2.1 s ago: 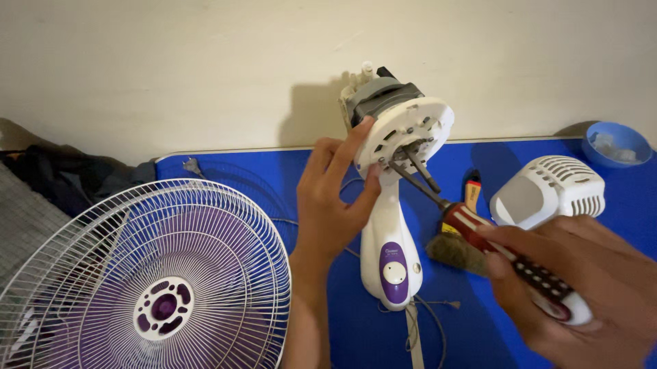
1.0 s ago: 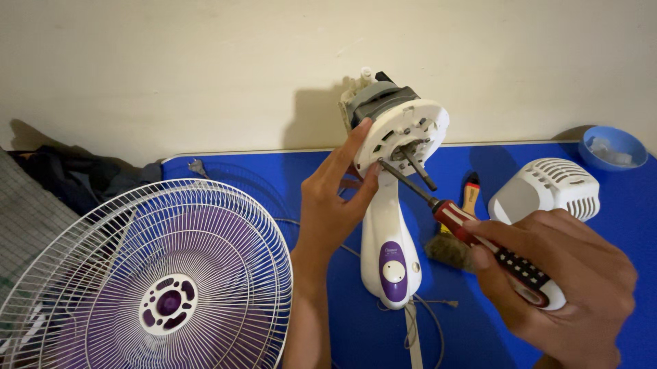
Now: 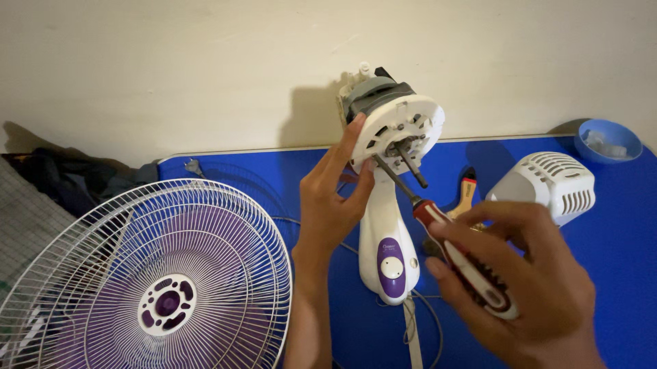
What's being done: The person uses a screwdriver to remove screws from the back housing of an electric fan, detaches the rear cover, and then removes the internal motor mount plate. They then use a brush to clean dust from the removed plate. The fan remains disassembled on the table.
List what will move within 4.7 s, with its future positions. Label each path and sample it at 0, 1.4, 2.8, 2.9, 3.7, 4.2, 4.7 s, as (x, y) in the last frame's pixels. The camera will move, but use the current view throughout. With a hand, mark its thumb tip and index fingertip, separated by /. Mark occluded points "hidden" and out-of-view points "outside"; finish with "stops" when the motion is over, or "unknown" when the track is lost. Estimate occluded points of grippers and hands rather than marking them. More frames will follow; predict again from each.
stars-and-stripes screwdriver: (446, 232) (507, 232) (521, 203) (522, 203) (520, 195) (517, 185) (526, 185)
right hand: (443, 261)/(449, 224) (511, 240)/(510, 218) (534, 200)/(548, 190) (534, 200)/(548, 190) (542, 201)/(568, 175) (598, 196)/(605, 167) (577, 199)/(614, 170)

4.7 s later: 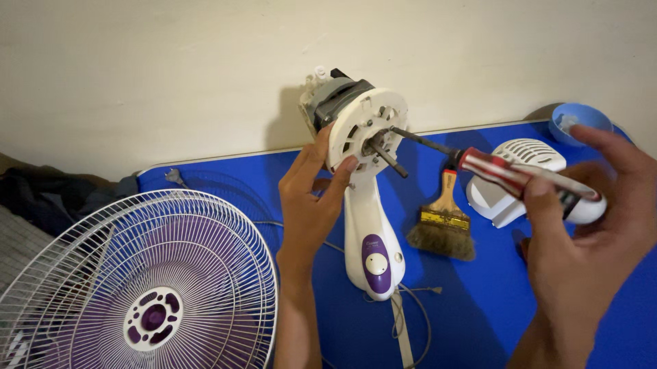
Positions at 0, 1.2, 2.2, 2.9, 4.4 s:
stars-and-stripes screwdriver: (497, 172) (492, 177) (486, 184) (473, 187) (499, 184)
right hand: (545, 183)/(578, 151) (521, 183)/(545, 184) (525, 179)/(544, 181) (490, 203)/(545, 174) (557, 188)/(553, 182)

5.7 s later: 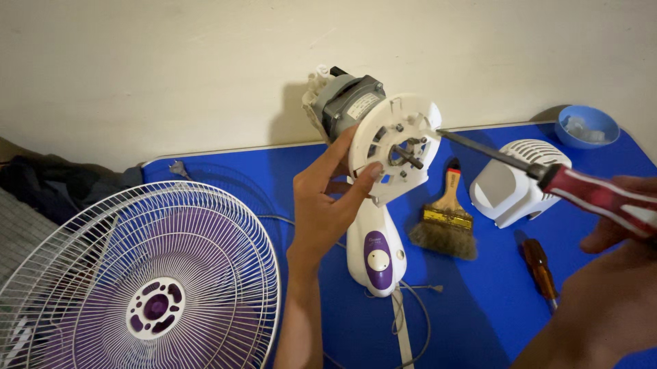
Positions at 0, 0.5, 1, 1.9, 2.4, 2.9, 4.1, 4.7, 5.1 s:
stars-and-stripes screwdriver: (575, 188) (590, 136) hidden hidden hidden (402, 179) stops
round white motor mount plate: (396, 148) (411, 164) (399, 159) (387, 164) (424, 198) (401, 323) (396, 354) (394, 354) (390, 358)
left hand: (378, 168)/(361, 124) (385, 181)/(372, 136) (369, 175)/(351, 128) (354, 183)/(333, 134) (383, 217)/(364, 157) (375, 335)/(365, 295) outside/(370, 364) outside/(362, 364) outside
right hand: outside/(613, 209) outside/(632, 165) (423, 177)/(425, 170) (428, 178)/(433, 163) (437, 241)/(471, 160) (412, 349)/(426, 292) outside/(426, 330) outside/(426, 334) outside/(423, 337)

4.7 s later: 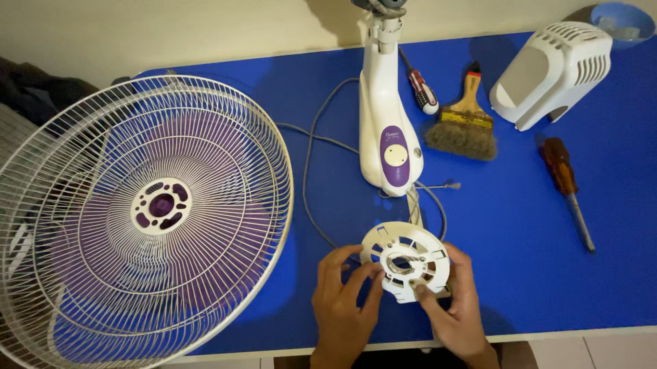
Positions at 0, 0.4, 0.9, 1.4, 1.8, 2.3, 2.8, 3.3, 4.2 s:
round white motor mount plate: (406, 261) (402, 264) (400, 263) (393, 257) (386, 262) (386, 261) (434, 233) (423, 235) (396, 272)
small metal screw: hidden hidden hidden hidden hidden hidden (423, 213) (412, 216) (374, 263)
small metal screw: hidden hidden hidden hidden hidden hidden (452, 236) (441, 237) (414, 269)
left hand: (382, 276)/(375, 266) (383, 278)/(371, 271) (378, 277)/(365, 266) (368, 268)/(355, 260) (364, 269)/(353, 262) (367, 271)/(354, 267) (364, 270)/(355, 267) (363, 263)/(356, 250) (371, 269)/(364, 256)
right hand: (417, 284)/(437, 245) (415, 286)/(434, 247) (414, 289)/(435, 249) (408, 288)/(425, 252) (405, 291)/(413, 257) (407, 279)/(417, 251) (439, 265)/(466, 236) (431, 266)/(454, 234) (423, 290)/(423, 252)

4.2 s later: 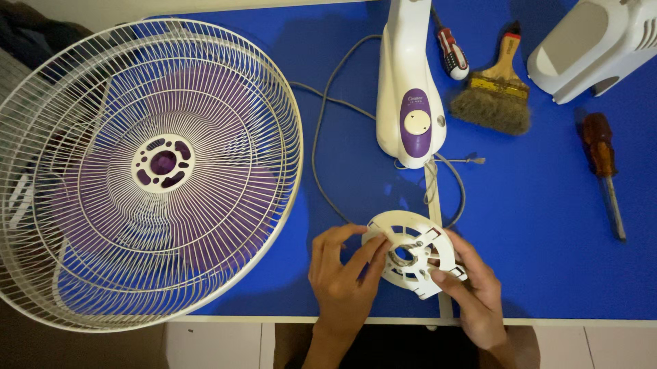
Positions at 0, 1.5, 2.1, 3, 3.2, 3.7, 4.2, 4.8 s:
round white motor mount plate: (411, 252) (450, 231) (435, 235) (429, 229) (449, 219) (459, 209) stops
small metal screw: (389, 241) hidden hidden hidden hidden hidden (379, 224) (379, 224)
small metal screw: (428, 250) (471, 221) (444, 228) (436, 236) (397, 223) hidden hidden hidden
small metal screw: hidden (459, 255) hidden hidden hidden (452, 233) (443, 234) (445, 234)
left hand: (385, 247)/(378, 233) (380, 225)/(377, 213) (443, 237)/(433, 220) (430, 246)/(425, 236) (397, 234)/(388, 226) (422, 250)/(416, 238) (451, 247)/(437, 226) (449, 240)/(439, 229)
right hand: (437, 272)/(440, 233) (475, 256)/(493, 217) (459, 262)/(467, 220) (453, 258)/(465, 220) (472, 253)/(495, 217) (471, 248)/(503, 215) (460, 252)/(497, 230) (455, 252)/(492, 233)

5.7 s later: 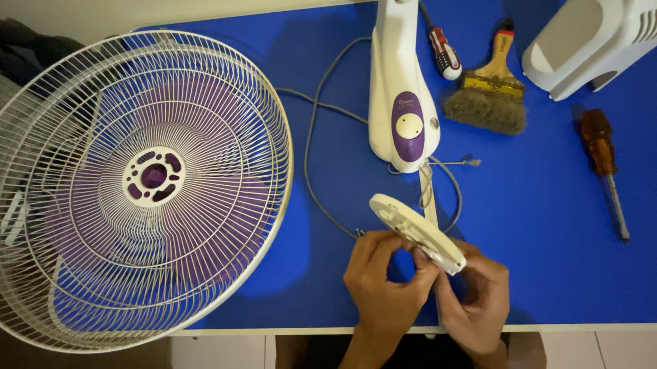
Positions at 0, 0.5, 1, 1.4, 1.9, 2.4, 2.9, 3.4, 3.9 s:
round white motor mount plate: (418, 234) (414, 238) (427, 229) (440, 219) (411, 233) (378, 222) (365, 227) (365, 230) (373, 253)
wide wooden-handled paintbrush: (492, 86) (492, 86) (492, 86) (492, 86) (492, 86) (492, 86) (484, 76) (549, 89) (460, 255)
small metal screw: (421, 247) (419, 250) (418, 253) (378, 234) hidden hidden hidden hidden hidden
left hand: (425, 252)/(409, 243) (423, 258)/(409, 248) (423, 259)/(411, 249) (380, 241)/(370, 234) (382, 240)/(360, 210) (352, 231)/(340, 207) (339, 235)/(311, 205) (339, 236)/(323, 207) (339, 251)/(336, 227)
right hand: (436, 269)/(466, 253) (435, 268)/(463, 256) (443, 264)/(475, 250) (449, 255)/(483, 239) (439, 264)/(456, 230) (463, 222)/(472, 191) (477, 85)/(502, 62) (528, 111)/(542, 78) (445, 274)/(455, 236)

